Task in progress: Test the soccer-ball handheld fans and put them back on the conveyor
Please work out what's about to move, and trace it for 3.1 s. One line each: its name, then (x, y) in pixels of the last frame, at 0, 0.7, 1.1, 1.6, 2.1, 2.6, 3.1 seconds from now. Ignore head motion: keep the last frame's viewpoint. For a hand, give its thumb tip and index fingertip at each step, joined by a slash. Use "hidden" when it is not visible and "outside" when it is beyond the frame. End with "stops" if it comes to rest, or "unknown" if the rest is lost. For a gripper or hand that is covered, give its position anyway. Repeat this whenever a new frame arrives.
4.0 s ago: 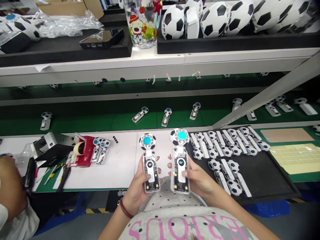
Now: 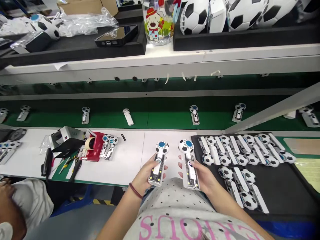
soccer-ball handheld fan: (158, 164) (159, 173) (161, 175) (160, 175) (157, 178) (157, 179) (162, 184)
soccer-ball handheld fan: (189, 165) (189, 171) (191, 171) (190, 170) (187, 169) stops
left hand: (161, 162)/(162, 154) (160, 176)/(153, 154) (161, 177)/(154, 153) (158, 176)/(151, 154) (158, 177)/(146, 154) (159, 180)/(144, 154) (161, 186)/(149, 155)
right hand: (190, 160)/(186, 153) (189, 177)/(187, 153) (190, 178)/(188, 153) (190, 177)/(188, 151) (188, 178)/(188, 150) (187, 178)/(189, 152) (188, 177)/(191, 149)

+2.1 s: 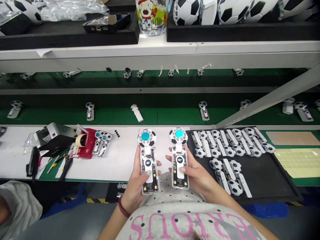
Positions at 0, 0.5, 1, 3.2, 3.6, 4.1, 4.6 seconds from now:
soccer-ball handheld fan: (149, 163) (148, 163) (152, 166) (101, 140) (144, 126) hidden hidden
soccer-ball handheld fan: (179, 159) (178, 159) (180, 158) (201, 129) (181, 132) (178, 110) (178, 110)
left hand: (151, 168)/(140, 147) (152, 171)/(138, 148) (154, 176)/(142, 148) (100, 134)/(105, 134) (146, 127)/(145, 128) unknown
right hand: (180, 167)/(181, 143) (179, 167)/(181, 145) (180, 166)/(183, 142) (190, 127)/(186, 129) (179, 129)/(180, 130) (183, 121)/(185, 122) (165, 115)/(164, 115)

